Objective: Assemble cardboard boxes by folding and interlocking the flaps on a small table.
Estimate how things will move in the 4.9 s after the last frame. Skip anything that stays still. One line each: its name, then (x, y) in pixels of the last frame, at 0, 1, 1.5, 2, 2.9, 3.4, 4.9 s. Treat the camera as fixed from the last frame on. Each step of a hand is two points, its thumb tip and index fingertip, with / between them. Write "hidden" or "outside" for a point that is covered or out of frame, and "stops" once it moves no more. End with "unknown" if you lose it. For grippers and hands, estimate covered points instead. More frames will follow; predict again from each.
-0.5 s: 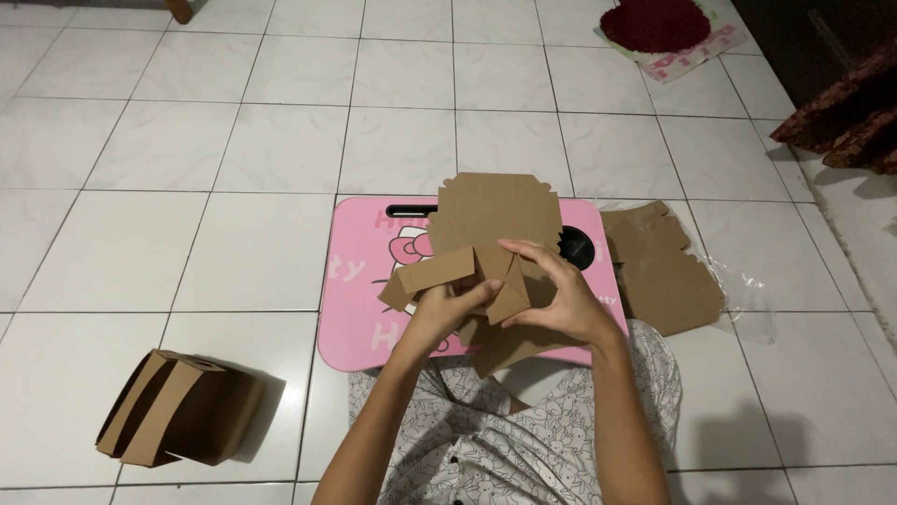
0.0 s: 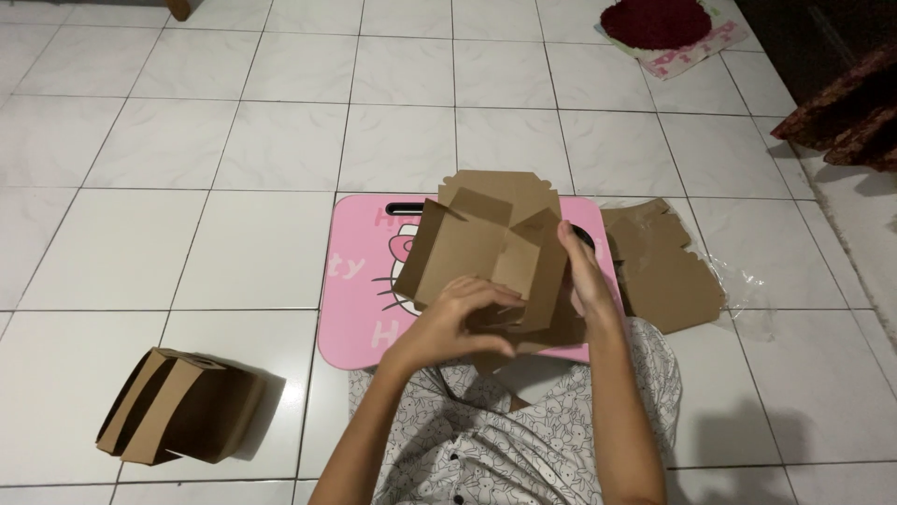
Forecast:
partly folded brown cardboard box: (485, 267) (474, 261) (463, 264) (471, 260) (468, 259) (464, 260) (455, 257)
left hand: (519, 361)/(523, 306) (507, 278)/(494, 265) (501, 277)/(493, 277) (499, 277)/(488, 266) (497, 280)/(485, 274) (498, 281)/(485, 257) (489, 274)/(480, 269)
right hand: (561, 223)/(564, 229) (520, 263)/(527, 262) (522, 259)/(529, 262) (519, 259)/(528, 263) (511, 262)/(521, 266) (514, 262)/(518, 261) (506, 250)/(494, 238)

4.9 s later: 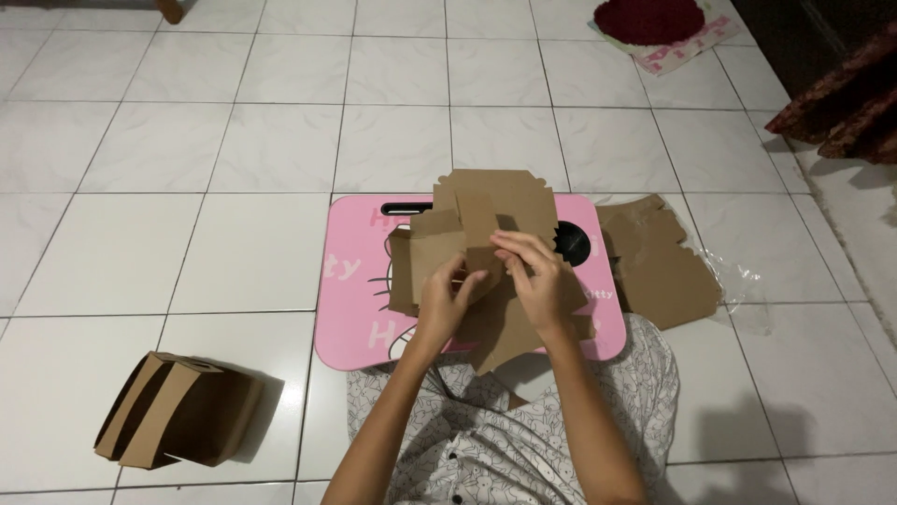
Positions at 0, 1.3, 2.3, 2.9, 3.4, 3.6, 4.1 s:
partly folded brown cardboard box: (453, 255) (457, 258) (453, 253) (450, 258) (453, 264) (483, 258) (487, 254)
left hand: (487, 272)/(478, 267) (461, 251)/(454, 226) (481, 265)/(470, 245) (494, 275)/(483, 268) (493, 284)/(485, 279) (449, 258)/(451, 242) (462, 277)/(449, 259)
right hand: (503, 248)/(491, 236) (496, 281)/(486, 255) (501, 271)/(509, 259) (499, 273)/(507, 270) (503, 302)/(489, 246) (515, 298)/(528, 230) (527, 293)/(543, 225)

